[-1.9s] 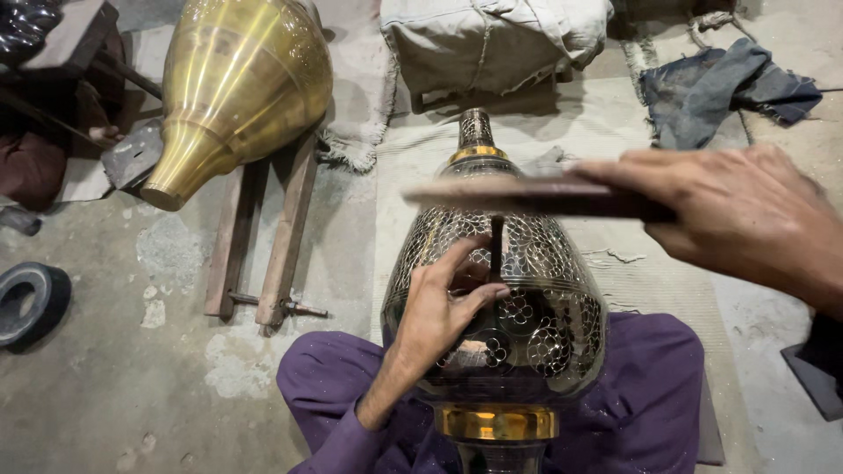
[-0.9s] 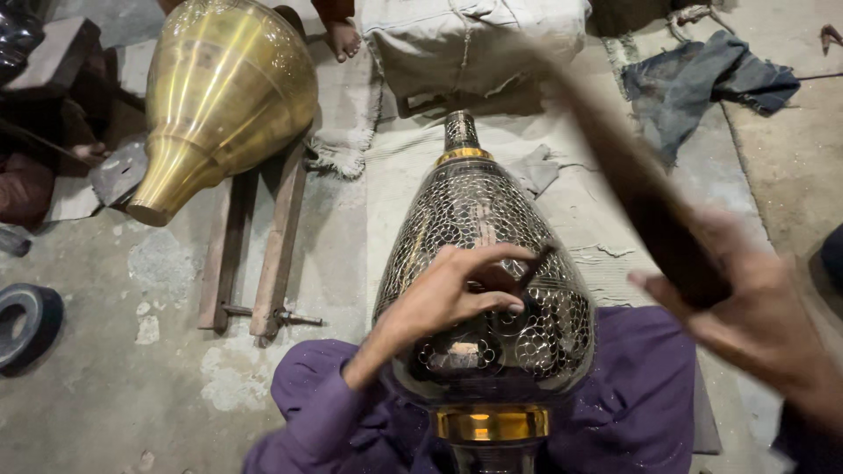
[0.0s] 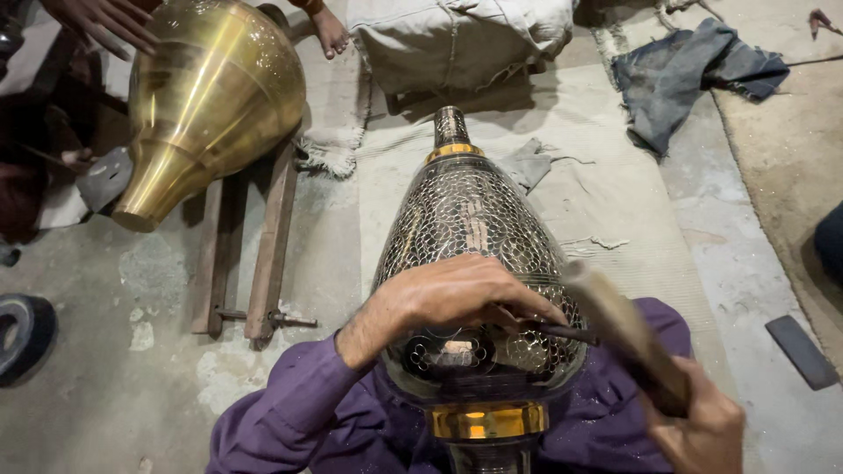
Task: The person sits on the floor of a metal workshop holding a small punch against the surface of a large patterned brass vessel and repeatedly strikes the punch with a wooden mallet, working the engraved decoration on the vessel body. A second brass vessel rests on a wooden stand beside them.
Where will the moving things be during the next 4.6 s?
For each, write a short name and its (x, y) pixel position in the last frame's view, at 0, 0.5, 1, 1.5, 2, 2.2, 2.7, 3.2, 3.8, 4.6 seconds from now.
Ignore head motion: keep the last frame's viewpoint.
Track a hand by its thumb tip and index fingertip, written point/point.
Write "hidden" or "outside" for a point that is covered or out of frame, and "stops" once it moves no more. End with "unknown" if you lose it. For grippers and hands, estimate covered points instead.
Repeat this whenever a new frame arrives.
flat wooden mallet stick: (632, 340) (627, 293) (614, 170) (560, 206) (604, 147) (604, 183) (709, 188) (746, 322) (656, 255) (550, 188)
small dark metal punch: (560, 330) (544, 279) (472, 262) (483, 257) (504, 263) (513, 263) (555, 279) (587, 315) (485, 259) (473, 265)
left hand: (516, 311)/(563, 314) (509, 307)/(545, 267) (488, 287)/(470, 241) (501, 294)/(481, 250) (506, 298)/(498, 251) (515, 302)/(509, 249) (537, 311)/(559, 262) (544, 331)/(600, 297) (502, 288)/(483, 235) (482, 298)/(467, 253)
right hand: (637, 381)/(661, 368) (642, 366)/(662, 346) (657, 263)/(662, 201) (654, 230)/(591, 174) (690, 260)/(653, 177) (693, 261)/(652, 190) (687, 311)/(691, 252) (686, 377)/(709, 334) (693, 329)/(696, 256) (614, 203)/(553, 164)

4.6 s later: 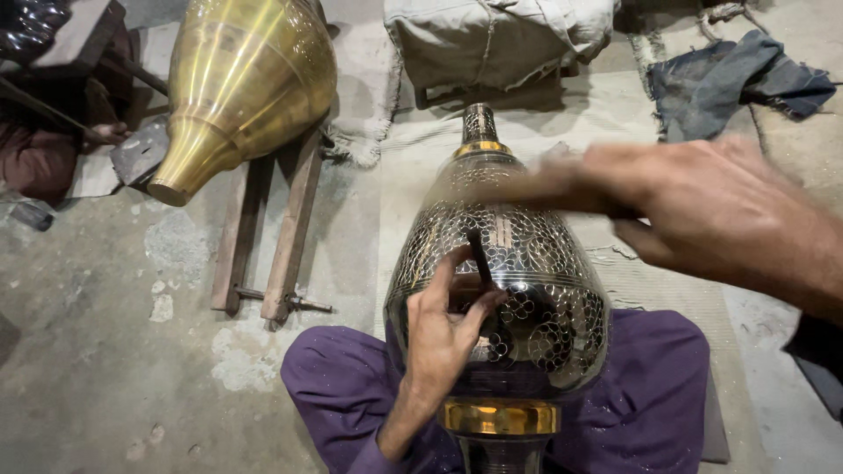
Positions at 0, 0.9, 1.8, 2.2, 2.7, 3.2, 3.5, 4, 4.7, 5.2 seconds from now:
flat wooden mallet stick: (560, 191) (474, 147) (682, 319) (674, 345) (664, 285) (628, 245) (626, 128) (663, 176) (755, 206) (782, 309)
small dark metal punch: (481, 261) (459, 256) (593, 308) (604, 325) (595, 275) (513, 249) (516, 248) (548, 247) (580, 269) (601, 291)
left hand: (487, 293)/(476, 249) (480, 288)/(462, 245) (548, 301)/(606, 294) (556, 297)/(617, 304) (559, 308)/(595, 257) (530, 278)/(515, 223) (522, 277)/(512, 222) (549, 288)/(544, 234) (562, 312)/(580, 249) (565, 321)/(611, 271)
right hand: (621, 209)/(564, 168) (587, 158)/(532, 105) (679, 368)/(700, 338) (685, 369)/(703, 347) (694, 348)/(710, 309) (724, 287)/(675, 229) (720, 210)/(671, 131) (745, 240)/(702, 177) (746, 318)/(759, 270) (716, 350)/(744, 316)

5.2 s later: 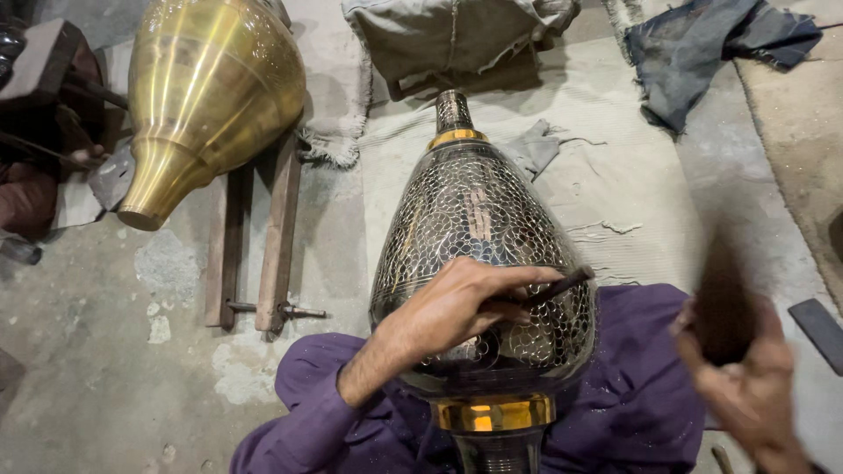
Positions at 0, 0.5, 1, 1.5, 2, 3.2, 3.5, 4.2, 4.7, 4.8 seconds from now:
flat wooden mallet stick: (722, 290) (769, 387) (645, 370) (626, 364) (638, 300) (646, 283) (701, 196) (612, 211) (557, 136) (568, 203)
small dark metal punch: (556, 288) (566, 328) (564, 349) (556, 345) (546, 264) (559, 292) (534, 261) (496, 253) (475, 260) (473, 263)
left hand: (527, 316)/(563, 270) (527, 321)/(578, 311) (522, 316)/(574, 330) (516, 315)/(569, 329) (528, 305)/(551, 257) (515, 313)/(557, 276) (521, 296)/(539, 245) (501, 286)/(495, 238) (485, 288)/(472, 243) (485, 287)/(468, 243)
right hand: (668, 330)/(691, 298) (655, 373)/(689, 349) (658, 390)/(674, 373) (647, 384)/(671, 364) (628, 375)/(663, 330) (662, 344)/(682, 303) (682, 310)/(717, 245) (666, 271)/(656, 203) (650, 224)/(617, 144) (651, 211)/(601, 154)

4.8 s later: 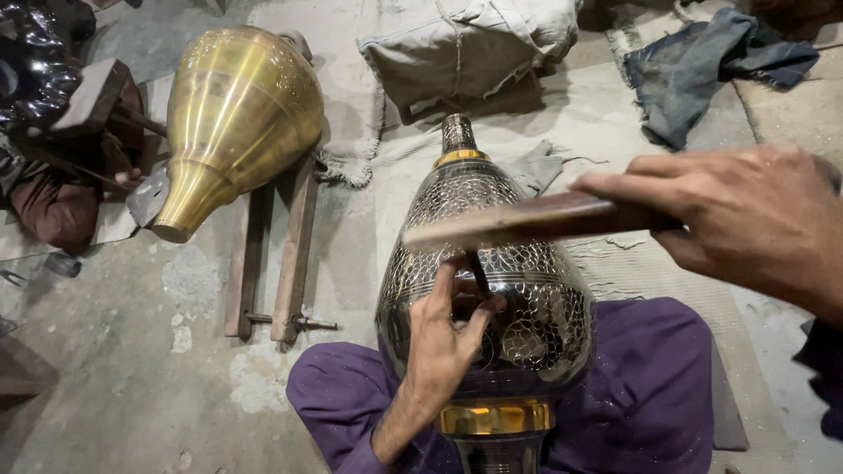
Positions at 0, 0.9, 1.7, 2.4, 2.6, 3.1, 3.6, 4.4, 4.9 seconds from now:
flat wooden mallet stick: (566, 217) (623, 180) (637, 327) (635, 343) (681, 369) (659, 295) (738, 313) (590, 238) (556, 229)
small dark metal punch: (478, 274) (521, 276) (561, 318) (556, 334) (568, 343) (563, 277) (580, 313) (520, 269) (495, 274)
left hand: (490, 296)/(473, 255) (512, 311)/(520, 262) (523, 325)/(572, 300) (526, 333)/(575, 317) (522, 344)/(565, 328) (540, 312)/(566, 263) (538, 313)/(585, 299) (512, 304)/(515, 255) (500, 300)/(487, 259)
right hand: (645, 224)/(595, 171) (672, 290)/(666, 223) (645, 366)/(665, 334) (646, 379)/(665, 349) (643, 375)/(667, 357) (645, 378)/(673, 323) (671, 381)/(703, 332) (672, 281)/(654, 216) (652, 257)/(600, 205)

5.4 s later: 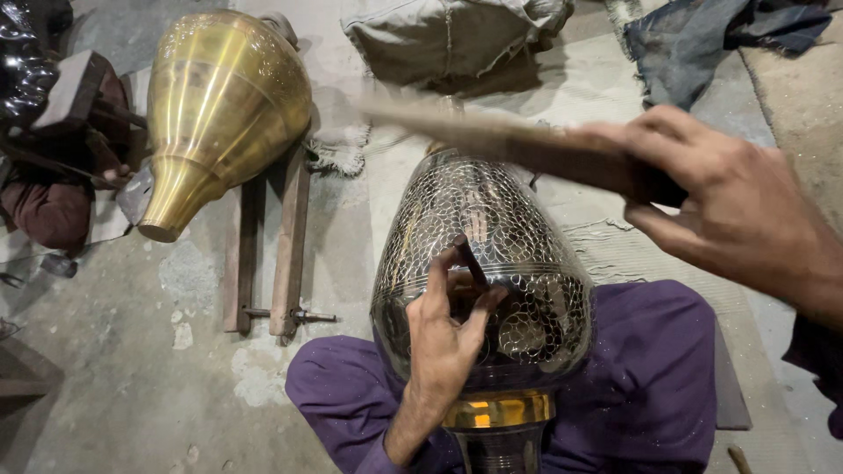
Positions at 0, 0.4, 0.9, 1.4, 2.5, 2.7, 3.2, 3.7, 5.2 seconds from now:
flat wooden mallet stick: (533, 149) (534, 212) (585, 203) (688, 192) (639, 286) (684, 333) (632, 305) (617, 304) (626, 101)
small dark metal punch: (472, 265) (478, 268) (516, 260) (540, 265) (570, 291) (576, 295) (569, 305) (584, 276) (509, 241)
left hand: (494, 289)/(469, 250) (493, 286)/(475, 252) (511, 292)/(509, 250) (528, 304)/(540, 251) (535, 313)/(578, 269) (540, 316)/(576, 278) (521, 314)/(577, 282) (544, 305)/(577, 267) (512, 276)/(507, 227)
right hand: (622, 211)/(575, 140) (615, 204)/(558, 170) (661, 249)/(625, 190) (678, 301)/(688, 252) (663, 346)/(679, 305) (663, 349)/(673, 308) (656, 358)/(675, 317) (639, 372)/(656, 314) (692, 197)/(681, 104)

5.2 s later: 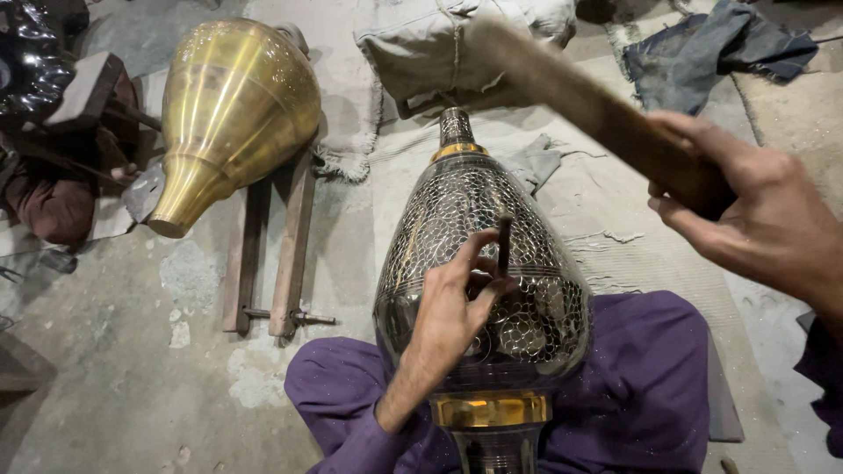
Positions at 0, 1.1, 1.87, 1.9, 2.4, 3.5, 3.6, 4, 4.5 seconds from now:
flat wooden mallet stick: (606, 121) (584, 222) (543, 182) (543, 161) (640, 187) (630, 254) (697, 248) (645, 283) (626, 309)
small dark metal punch: (503, 248) (482, 263) (490, 258) (492, 260) (526, 250) (566, 268) (566, 270) (569, 276) (587, 273)
left hand: (507, 280)/(501, 234) (503, 282)/(484, 252) (498, 281)/(488, 252) (498, 281)/(490, 250) (524, 288)/(522, 241) (546, 306)/(562, 259) (548, 307)/(569, 258) (544, 304)/(569, 258) (551, 298)/(591, 260)
right hand: (667, 206)/(654, 124) (661, 232)/(609, 200) (630, 198)/(584, 151) (629, 199)/(584, 141) (675, 244)/(665, 207) (678, 315)/(677, 263) (669, 310)/(682, 269) (680, 334)/(683, 291) (648, 373)/(650, 313)

